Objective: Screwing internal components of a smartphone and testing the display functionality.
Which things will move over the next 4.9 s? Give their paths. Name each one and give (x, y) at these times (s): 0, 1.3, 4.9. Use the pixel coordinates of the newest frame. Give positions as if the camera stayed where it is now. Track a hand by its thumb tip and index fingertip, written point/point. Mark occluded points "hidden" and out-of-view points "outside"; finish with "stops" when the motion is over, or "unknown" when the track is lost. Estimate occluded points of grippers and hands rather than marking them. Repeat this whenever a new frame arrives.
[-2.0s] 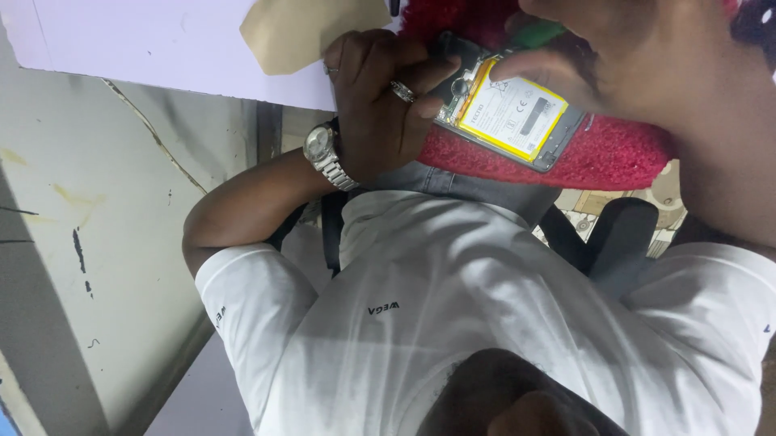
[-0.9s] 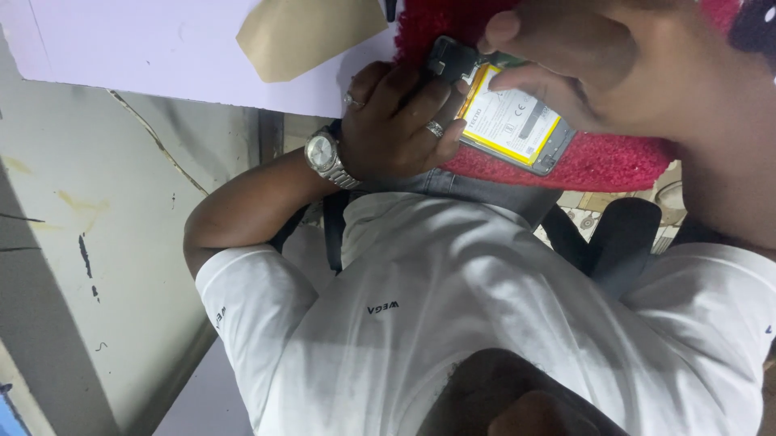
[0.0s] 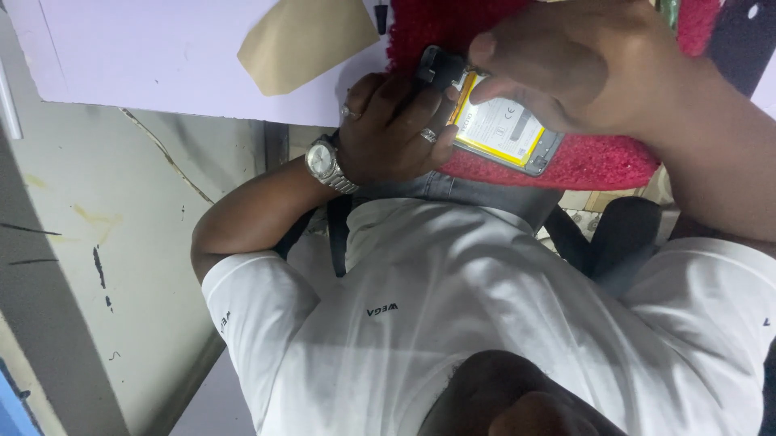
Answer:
smartphone with exposed yellow-edged battery: (490, 113) (491, 115) (473, 133)
left hand: (450, 123)/(451, 91) (453, 122)/(449, 107) (400, 144)/(404, 105)

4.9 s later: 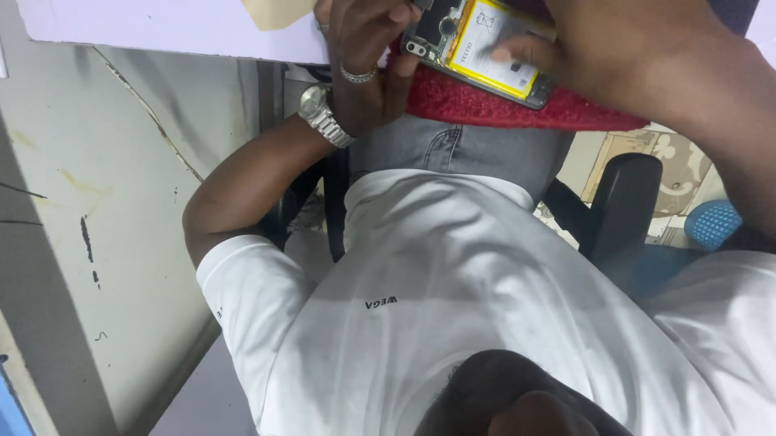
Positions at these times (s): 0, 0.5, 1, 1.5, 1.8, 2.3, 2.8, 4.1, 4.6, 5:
smartphone with exposed yellow-edged battery: (480, 46) (479, 47) (490, 46) (536, 62) (558, 49) (555, 63) (555, 66) (546, 50) (543, 48) (540, 47)
left hand: (406, 61)/(410, 20) (414, 135)/(409, 112) (430, 125)/(421, 95) (451, 33)/outside (528, 53)/outside (531, 61)/outside (533, 53)/outside (521, 63)/outside (529, 78)/outside (531, 79)/outside

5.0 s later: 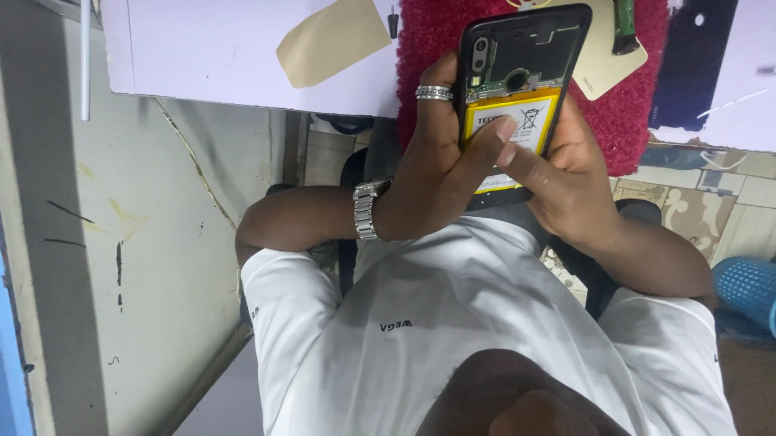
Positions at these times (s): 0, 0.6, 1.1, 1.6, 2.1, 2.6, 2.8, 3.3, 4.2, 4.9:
smartphone with exposed yellow-edged battery: (518, 103) (514, 96) (475, 69) (493, 70) (493, 83) (493, 87) (496, 90) stops
black replacement display panel with gold logo: hidden hidden hidden (493, 70) (493, 83) (493, 87) (496, 90) stops
left hand: (509, 126)/(481, 56) (502, 113)/(477, 42) (446, 66)/(451, 10) (498, 45)/outside (515, 79)/outside (512, 79)/outside (517, 85)/outside (511, 88)/outside (515, 93)/(483, 0) (515, 92)/(484, 1)
right hand: (501, 148)/(512, 83) (497, 138)/(522, 84) (454, 156)/(494, 62) (541, 115)/(464, 83) (557, 82)/(462, 75) (552, 88)/(469, 74) (551, 93)/(468, 82) (555, 95)/(462, 86) (548, 97)/(465, 85) (547, 98)/(466, 87)

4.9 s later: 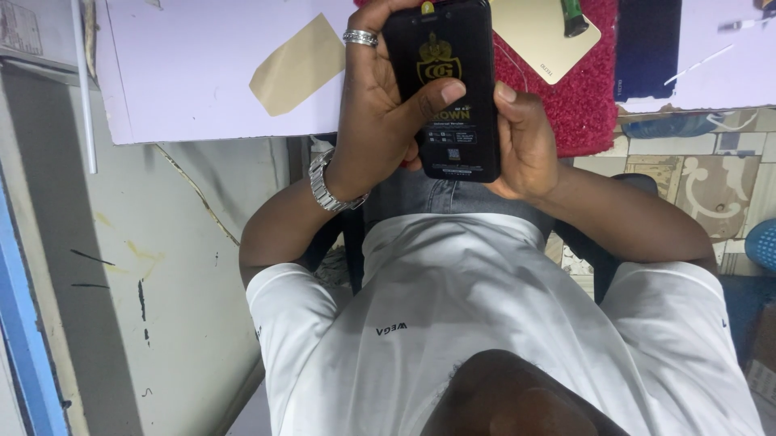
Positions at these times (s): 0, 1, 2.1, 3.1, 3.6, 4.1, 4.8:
smartphone with exposed yellow-edged battery: (446, 88) (447, 88) (468, 41) (475, 59) (425, 59) (441, 53) (450, 48)
black replacement display panel with gold logo: (446, 88) (447, 88) hidden (475, 59) (425, 59) (441, 53) (457, 48)
left hand: (456, 85)/(411, 7) (457, 86)/(413, 8) (421, 35)/(423, 30) (432, 56)/(418, 30) (417, 36)/(389, 8) (443, 100)/outside (452, 114)/(446, 4)
right hand: (496, 85)/(424, 88) (498, 85)/(425, 83) (523, 45)/(488, 3) (503, 76)/(529, 33) (430, 120)/(461, 15) (427, 106)/(473, 7) (420, 127)/(435, 25)

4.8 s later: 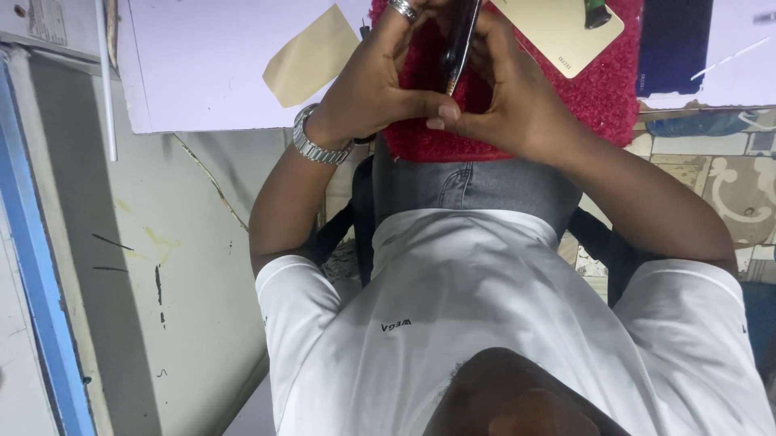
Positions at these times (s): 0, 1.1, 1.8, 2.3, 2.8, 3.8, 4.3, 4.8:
smartphone with exposed yellow-edged battery: (458, 42) (409, 33) (445, 34) (431, 42) (428, 44) (417, 28) (423, 39) (399, 41)
black replacement display panel with gold logo: (466, 42) (484, 90) (494, 71) (484, 76) (481, 80) (382, 52) (403, 89) (378, 79)
left hand: (459, 110)/outside (415, 45)/outside (465, 111)/(459, 77) (466, 104)/(463, 77) (464, 105)/(460, 76) (370, 61)/(388, 32) (393, 94)/(401, 68) (366, 81)/(367, 66)
right hand: (427, 123)/(443, 19) (487, 73)/(473, 57) (591, 0)/outside (468, 34)/(433, 17) (466, 34)/(454, 57) (457, 71)/(488, 71) (462, 69)/(500, 97) (458, 95)/(488, 112)

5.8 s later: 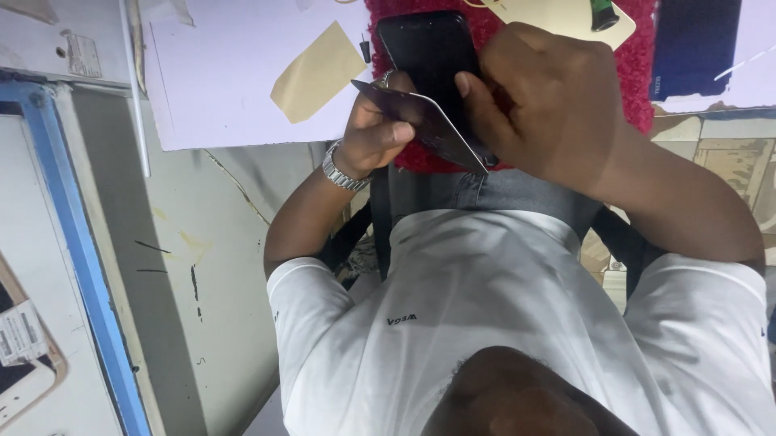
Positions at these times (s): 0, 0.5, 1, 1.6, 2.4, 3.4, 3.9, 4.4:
smartphone with exposed yellow-edged battery: (434, 70) (428, 57) (379, 48) (407, 40) (426, 52) (447, 104) (433, 98) (455, 96)
black replacement display panel with gold logo: (424, 125) (410, 103) (344, 58) (366, 51) (426, 57) (480, 88) (478, 90) (508, 80)
left hand: (410, 126)/(407, 116) (397, 106)/(409, 82) (328, 69)/(329, 24) (351, 61)/(359, 34) (422, 66)/(418, 36) (452, 104)/(454, 108) (466, 150)/(468, 129) (413, 94)/(390, 84)
right hand: (463, 73)/(504, 93) (453, 74)/(485, 80) (458, 107)/(463, 107) (461, 93)/(472, 96) (447, 59)/(433, 38) (474, 46)/(430, 59) (470, 54)/(435, 62) (500, 44)/(491, 60)

